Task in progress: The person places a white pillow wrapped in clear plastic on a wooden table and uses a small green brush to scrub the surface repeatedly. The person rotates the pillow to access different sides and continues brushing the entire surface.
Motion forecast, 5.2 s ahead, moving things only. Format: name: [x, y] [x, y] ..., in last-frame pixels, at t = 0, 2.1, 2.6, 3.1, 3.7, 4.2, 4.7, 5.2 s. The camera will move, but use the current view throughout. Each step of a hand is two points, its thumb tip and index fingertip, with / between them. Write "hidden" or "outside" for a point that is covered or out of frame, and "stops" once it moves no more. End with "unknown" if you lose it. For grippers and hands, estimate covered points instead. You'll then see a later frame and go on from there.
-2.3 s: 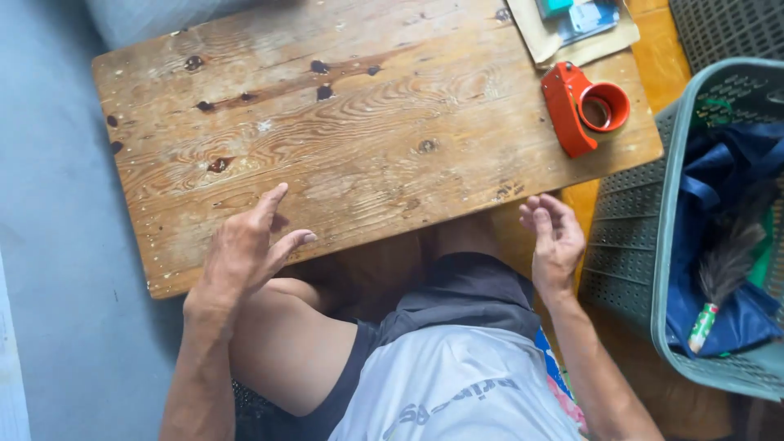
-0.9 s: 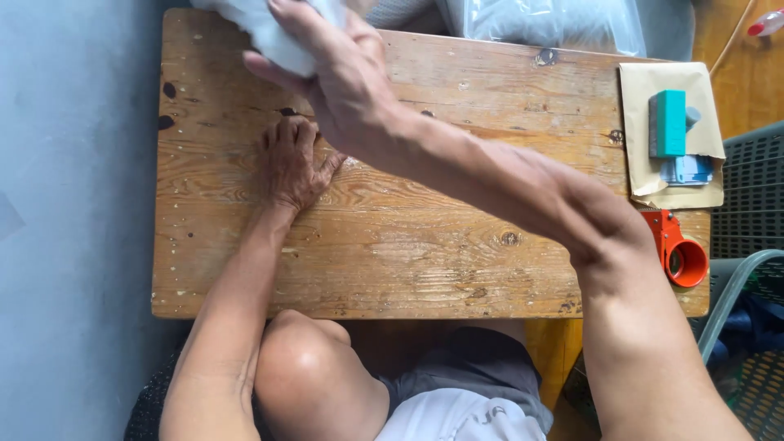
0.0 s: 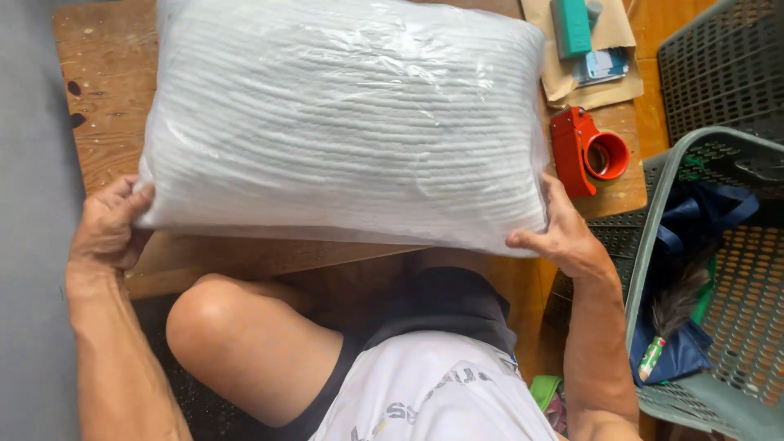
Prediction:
white pillow in clear plastic: [345, 123] hidden [331, 133] [330, 138] [335, 136] [330, 135] [335, 139] [344, 131]
small green brush: [571, 27] hidden hidden [471, 43] [441, 44] [496, 69] [529, 72] [443, 105]
right hand: [506, 238]/[530, 171] [594, 162]/[618, 157] unknown

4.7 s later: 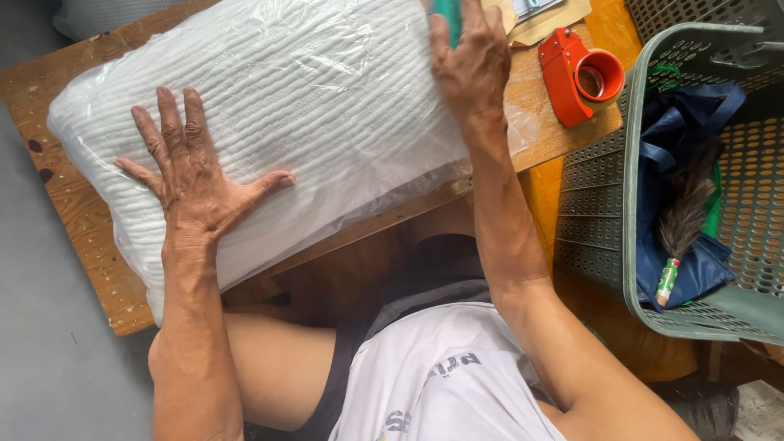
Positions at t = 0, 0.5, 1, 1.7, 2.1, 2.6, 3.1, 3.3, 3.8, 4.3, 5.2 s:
small green brush: [446, 17] [361, 74] [449, 67] [396, 64] [396, 91] [301, 118] [419, 64] [291, 192] [328, 205] [462, 136] [338, 141]
left hand: [293, 176]/[185, 90] [290, 179]/[186, 90] [293, 182]/[188, 91] [290, 216]/[184, 115] [294, 222]/[191, 117] [293, 222]/[191, 119] [290, 224]/[188, 119] [287, 225]/[186, 117] [285, 224]/[186, 114] [288, 221]/[176, 108] [320, 179]/[214, 80]
right hand: [436, 21]/outside [362, 107]/[362, 57] [451, 80]/[455, 60] [390, 91]/[426, 48] [400, 113]/[409, 68] [314, 136]/[291, 112] [414, 91]/[431, 44] [315, 198]/[284, 185] [337, 214]/[341, 200] [427, 155]/[474, 127] [356, 155]/[340, 133]

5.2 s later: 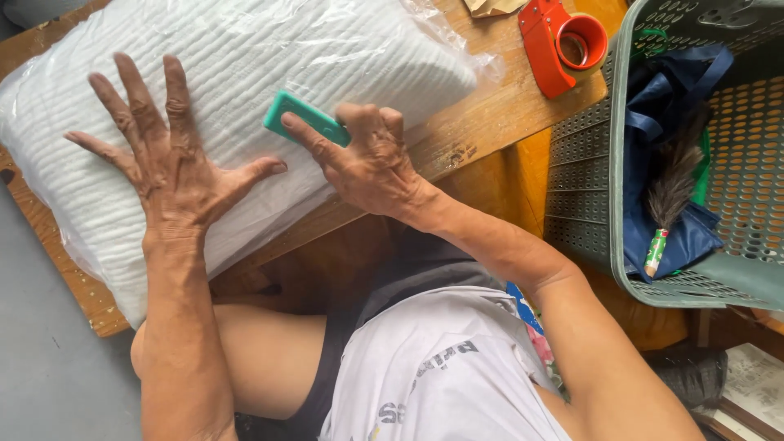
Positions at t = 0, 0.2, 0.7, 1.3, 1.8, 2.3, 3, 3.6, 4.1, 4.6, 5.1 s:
white pillow in clear plastic: [233, 123] [227, 124] [233, 115] [232, 115] [234, 113] [235, 119] [229, 128] [219, 143] [232, 159] [232, 156] [256, 141]
small green brush: [306, 121] [431, 41] [437, 36] [446, 29] [434, 49] [446, 115] [377, 63] [278, 270] [344, 75] [353, 36] [230, 161]
left hand: [289, 163]/[164, 59] [293, 173]/[183, 75] [300, 178]/[189, 80] [294, 181]/[186, 80] [298, 181]/[190, 81] [290, 183]/[185, 81] [93, 171]/[27, 190] [130, 243]/[106, 234] [223, 267]/[193, 246] [240, 274]/[201, 266] [236, 273]/[222, 258]
right hand: [328, 136]/[306, 113] [421, 69]/[438, 23] outside/[386, 1] [437, 66]/[462, 7] [429, 72]/[440, 23] [438, 127]/[479, 95] [375, 84]/[404, 44] [299, 280]/[272, 254] [361, 101]/[363, 53] [338, 34]/outside [265, 181]/[228, 151]

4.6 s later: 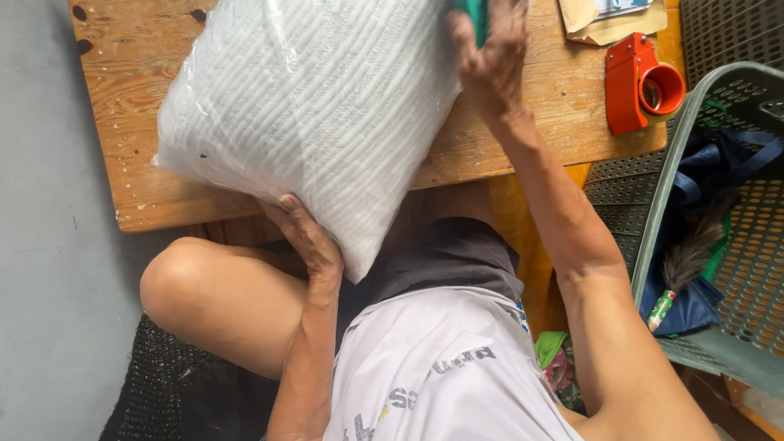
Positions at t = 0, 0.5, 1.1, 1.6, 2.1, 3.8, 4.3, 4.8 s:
white pillow in clear plastic: [318, 92] [338, 88] [342, 81] [353, 76] [341, 79] [353, 75] [350, 61] [342, 67]
small green brush: [469, 16] [337, 87] [262, 182] [236, 82] hidden [253, 100] [206, 39] [226, 177]
left hand: [289, 206]/[251, 189] [281, 207]/[265, 191] [281, 207]/[267, 195] [288, 206]/[268, 189] [284, 202]/[264, 191] [191, 171]/[225, 146] [246, 177]/[239, 162] [290, 170]/[237, 160]
right hand: [458, 9]/outside [359, 119]/[343, 76] [283, 183]/[251, 152] [265, 101]/[242, 63] unknown

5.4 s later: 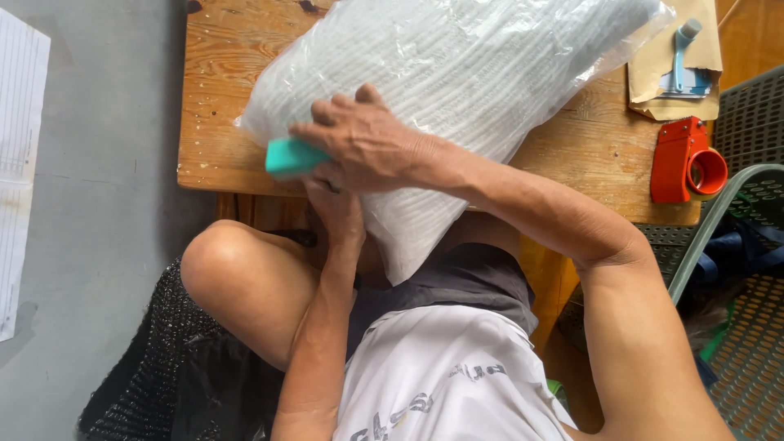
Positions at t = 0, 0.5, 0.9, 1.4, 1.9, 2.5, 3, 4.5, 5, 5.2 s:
white pillow in clear plastic: [441, 80] [421, 94] [427, 81] [421, 88] [418, 96] [413, 101] [412, 105] [468, 110] [450, 86] [429, 76]
small green brush: [300, 157] [490, 3] [398, 158] [406, 186] [629, 72] [460, 219] [415, 245] [618, 113] [570, 136] [578, 108]
left hand: [341, 162]/[314, 144] [311, 151]/[319, 163] [315, 148]/[324, 164] [353, 151]/[330, 151] [378, 148]/[344, 148] [377, 145]/[349, 145] [369, 155]/[345, 153] [483, 214]/[468, 214] [312, 0]/outside [309, 61]/[260, 86]
right hand: [321, 158]/[298, 125] [455, 15]/outside [418, 172]/[416, 137] [415, 206]/[419, 166] [612, 60]/[622, 52] [457, 231]/[473, 199] [426, 255]/[424, 218] [599, 128]/[633, 111] [555, 153]/[586, 137] [567, 129]/[594, 109]

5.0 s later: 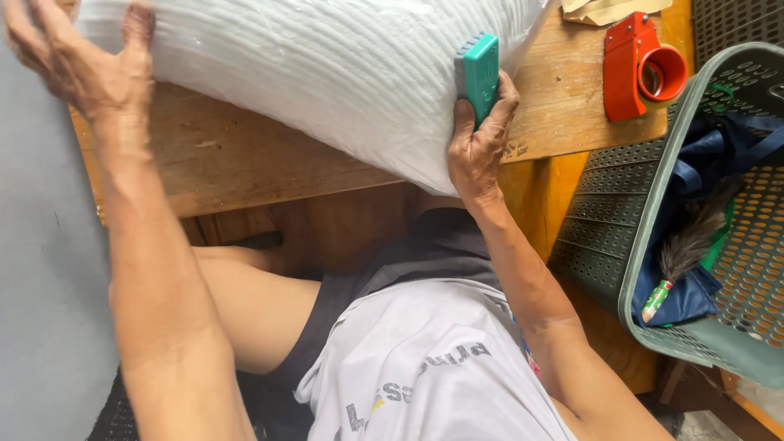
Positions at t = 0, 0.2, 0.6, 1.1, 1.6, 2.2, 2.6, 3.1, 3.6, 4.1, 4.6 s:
white pillow in clear plastic: [331, 55] [308, 49] [336, 48] [313, 45] [307, 42] [318, 46] [319, 47] [317, 59] [315, 67] [316, 65] [313, 72]
small green brush: [479, 77] [485, 40] [542, 23] [448, 129] [556, 43] [551, 39] [533, 44] [510, 112] [425, 259] [425, 246] [432, 178]
left hand: outside [173, 68]/[141, 108] [225, 40]/outside [413, 140]/[339, 31] [424, 169]/[390, 69] [428, 168]/[389, 69] [435, 165]/[389, 68] [428, 129]/[388, 60] [432, 107]/[390, 46] [444, 113]/[395, 35] [455, 105]/[421, 17]
right hand: [467, 100]/[498, 73] [480, 68]/[503, 36] [533, 2]/[533, 17] [437, 149]/[463, 116] [538, 45]/[559, 32] [539, 21]/[544, 26] [535, 33]/[555, 21] [492, 139]/[504, 113] [437, 257]/[418, 236] [437, 248]/[421, 225] [439, 193]/[440, 158]

